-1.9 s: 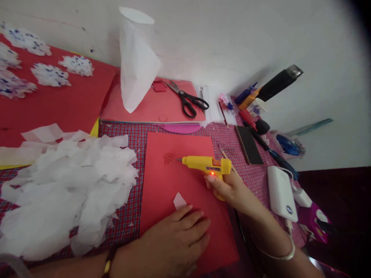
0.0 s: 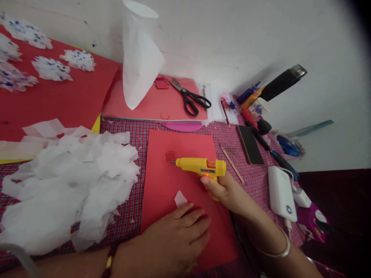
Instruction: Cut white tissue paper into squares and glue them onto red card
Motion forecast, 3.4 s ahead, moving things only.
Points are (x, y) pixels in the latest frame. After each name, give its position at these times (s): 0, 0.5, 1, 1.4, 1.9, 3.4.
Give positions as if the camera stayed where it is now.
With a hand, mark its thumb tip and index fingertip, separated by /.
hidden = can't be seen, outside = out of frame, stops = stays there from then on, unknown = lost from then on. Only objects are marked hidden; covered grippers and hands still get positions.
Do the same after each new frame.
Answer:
yellow hot glue gun: (202, 167) (205, 165) (209, 164) (210, 164) (209, 165) (197, 165)

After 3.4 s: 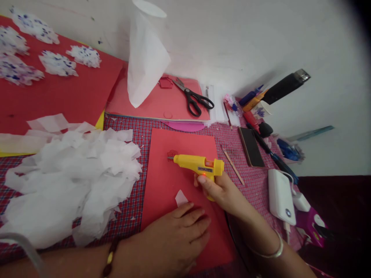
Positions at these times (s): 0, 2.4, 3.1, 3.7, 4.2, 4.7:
yellow hot glue gun: (199, 165) (205, 164) (218, 160) (283, 179) (323, 163) (284, 153)
left hand: (206, 259)/(211, 234) (206, 259)/(211, 235) (203, 266)/(211, 237) (190, 241)/(212, 237) (190, 234)/(214, 237) unknown
right hand: (199, 175)/(199, 184) (202, 173)/(196, 174) (218, 170)/(206, 177) (279, 190)/(259, 182) (310, 169)/(317, 167) (279, 158)/(283, 156)

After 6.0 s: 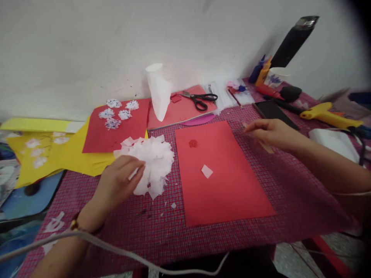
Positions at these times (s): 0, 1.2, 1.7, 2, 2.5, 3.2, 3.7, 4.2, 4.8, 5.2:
flat wooden stick: hidden (197, 102) (195, 110) (196, 109) (195, 110) (238, 127) (224, 135) (224, 137) (217, 143) (217, 135)
white tissue square: hidden (185, 119) (191, 124) (192, 122) (193, 118) (200, 143) (193, 148) (194, 144) (201, 155) (203, 143)
left hand: (143, 168)/(147, 166) (186, 111)/(183, 112) (192, 113)/(190, 115) (192, 120)/(189, 117) (195, 123)/(196, 124) (194, 144)/(201, 143) (194, 149)/(195, 146) (199, 142)/(193, 140) (198, 161)/(208, 160) (209, 161)/(196, 136)

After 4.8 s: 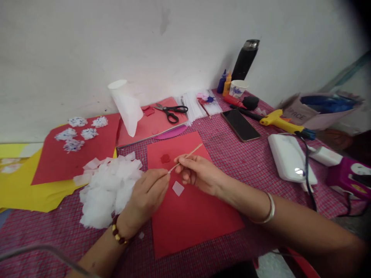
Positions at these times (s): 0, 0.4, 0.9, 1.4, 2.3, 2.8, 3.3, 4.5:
flat wooden stick: (187, 158) (185, 148) (167, 129) (160, 137) (178, 129) (177, 130) (178, 129) (178, 176)
white tissue square: (168, 173) (171, 159) (164, 149) (162, 153) stops
white tissue square: hidden hidden hidden hidden hidden (122, 152) (142, 159) (146, 185)
left hand: (164, 181)/(173, 180) (177, 179)/(160, 154) (183, 187)/(184, 193) (184, 187)/(184, 192) (127, 154)/(127, 156) (127, 150)/(123, 154) (143, 154)/(144, 151) (149, 188)/(149, 182)
right hand: (177, 158)/(176, 162) (179, 144)/(180, 152) (160, 136)/(165, 141) (157, 143)/(161, 147) (173, 128)/(173, 134) (173, 128)/(173, 134) (173, 127)/(173, 133) (166, 182)/(161, 182)

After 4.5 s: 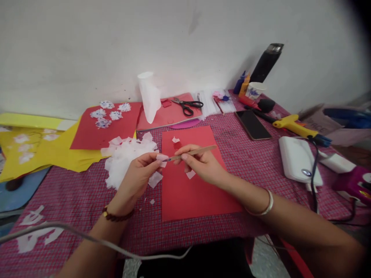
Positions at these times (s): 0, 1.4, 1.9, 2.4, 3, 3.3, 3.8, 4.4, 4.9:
flat wooden stick: (192, 153) (188, 151) (182, 142) (200, 129) (194, 121) (193, 122) (187, 125) (185, 124) (195, 121)
white tissue square: (162, 159) (161, 158) (162, 153) (183, 138) (182, 133) (182, 136) (178, 140) stops
left hand: (165, 161)/(165, 158) (161, 165)/(161, 160) (160, 159)/(162, 155) (174, 174)/(177, 175) (179, 138)/(178, 139) (178, 139)/(176, 141) (175, 140)/(173, 142) (174, 140)/(174, 142) (174, 125)/(173, 132)
right hand: (181, 155)/(176, 156) (176, 147)/(177, 159) (177, 140)/(176, 146) (198, 127)/(197, 130) (191, 121)/(191, 123) (189, 122)/(190, 125) (183, 125)/(185, 127) (181, 126)/(182, 128) (192, 119)/(191, 122)

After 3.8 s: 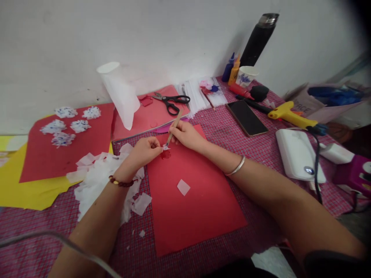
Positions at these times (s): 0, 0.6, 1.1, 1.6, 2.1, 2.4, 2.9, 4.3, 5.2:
flat wooden stick: (173, 129) (170, 129) (182, 123) (183, 122) (182, 122) (183, 123) (186, 121) (166, 152) (166, 153)
white tissue square: (183, 187) (183, 187) (183, 187) (183, 187) (183, 187) (185, 190) (158, 179) (145, 172) (146, 174)
left hand: (161, 149)/(159, 151) (160, 150)/(160, 152) (157, 133)/(157, 141) (178, 184)/(183, 177) (178, 186)/(181, 185) (184, 188)/(183, 189) (166, 181)/(160, 170) (145, 173)/(142, 168) (146, 171)/(146, 170)
right hand: (169, 129)/(172, 132) (166, 132)/(168, 135) (178, 120)/(178, 124) (179, 120)/(179, 123) (178, 120)/(180, 124) (179, 121)/(180, 124) (180, 120)/(178, 122) (159, 151)/(162, 155) (159, 151)/(160, 155)

